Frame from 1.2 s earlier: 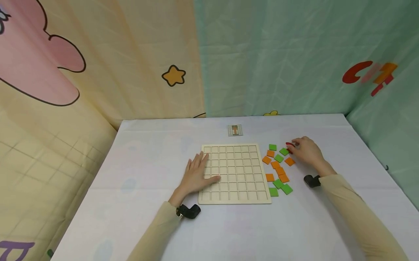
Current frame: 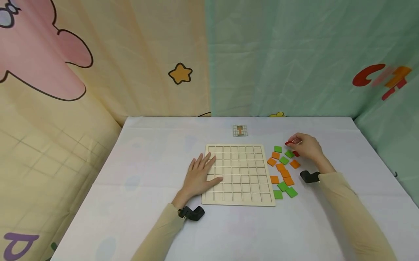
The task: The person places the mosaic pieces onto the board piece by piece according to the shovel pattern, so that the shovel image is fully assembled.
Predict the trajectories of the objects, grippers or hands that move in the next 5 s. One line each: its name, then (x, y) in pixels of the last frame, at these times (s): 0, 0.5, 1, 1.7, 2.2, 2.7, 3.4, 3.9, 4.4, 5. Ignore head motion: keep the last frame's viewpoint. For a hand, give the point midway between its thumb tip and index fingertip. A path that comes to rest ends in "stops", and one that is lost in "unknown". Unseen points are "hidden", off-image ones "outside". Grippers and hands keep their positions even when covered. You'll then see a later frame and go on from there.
red quarter-circle tile: (289, 143) (264, 144) (239, 147) (229, 149) stops
right hand: (289, 144) (263, 143) (239, 147) (228, 147) (227, 147) (227, 148) (227, 147) (239, 142) (266, 144) (278, 150)

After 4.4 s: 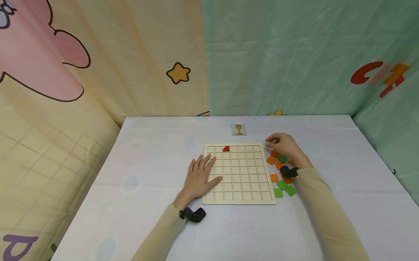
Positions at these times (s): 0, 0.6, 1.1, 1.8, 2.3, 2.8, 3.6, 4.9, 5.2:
green square tile: (277, 148) (277, 147) (277, 147) (276, 144) (253, 144) (237, 149) stops
right hand: (265, 143) (277, 148) (278, 148) (278, 144) (255, 145) (238, 148) (234, 147) (245, 144) (266, 141)

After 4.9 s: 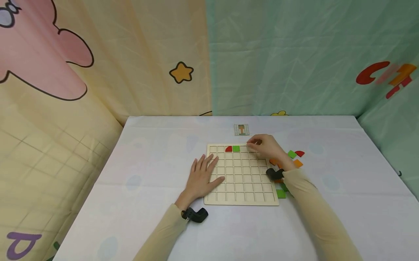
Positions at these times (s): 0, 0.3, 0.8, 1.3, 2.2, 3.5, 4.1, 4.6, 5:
red quarter-circle tile: (300, 154) (300, 153) (300, 153) (299, 152) (302, 153) (290, 148) (266, 147) (248, 148) (244, 148)
right hand: (247, 145) (269, 142) (292, 150) (298, 154) (301, 156) (289, 150) (264, 148) (247, 149) (243, 148)

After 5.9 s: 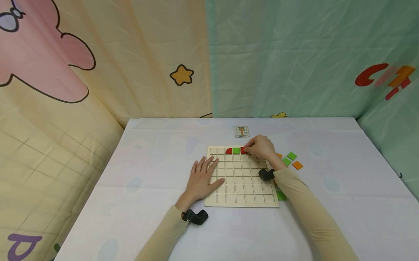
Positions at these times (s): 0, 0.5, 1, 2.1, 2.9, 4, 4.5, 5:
green square tile: (287, 161) (287, 161) hidden (286, 160) (286, 160) (267, 151) (241, 153) (231, 156)
right hand: (244, 150) (244, 151) (257, 149) (286, 162) (287, 160) (269, 151) (243, 152) (231, 155)

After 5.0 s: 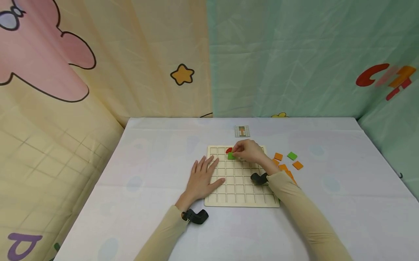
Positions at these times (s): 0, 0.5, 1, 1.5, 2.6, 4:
right hand: (232, 155) (230, 155) (230, 155) (229, 157) (271, 153) (278, 157)

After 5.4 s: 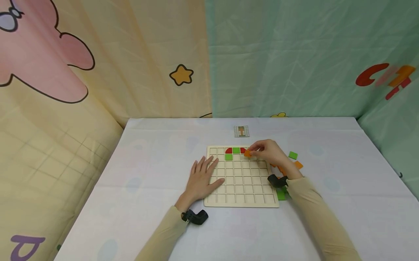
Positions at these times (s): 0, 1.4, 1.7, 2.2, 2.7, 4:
orange square tile: (248, 154) (236, 157) stops
right hand: (249, 153) (237, 155) (236, 156) (241, 156) (267, 158) (286, 186)

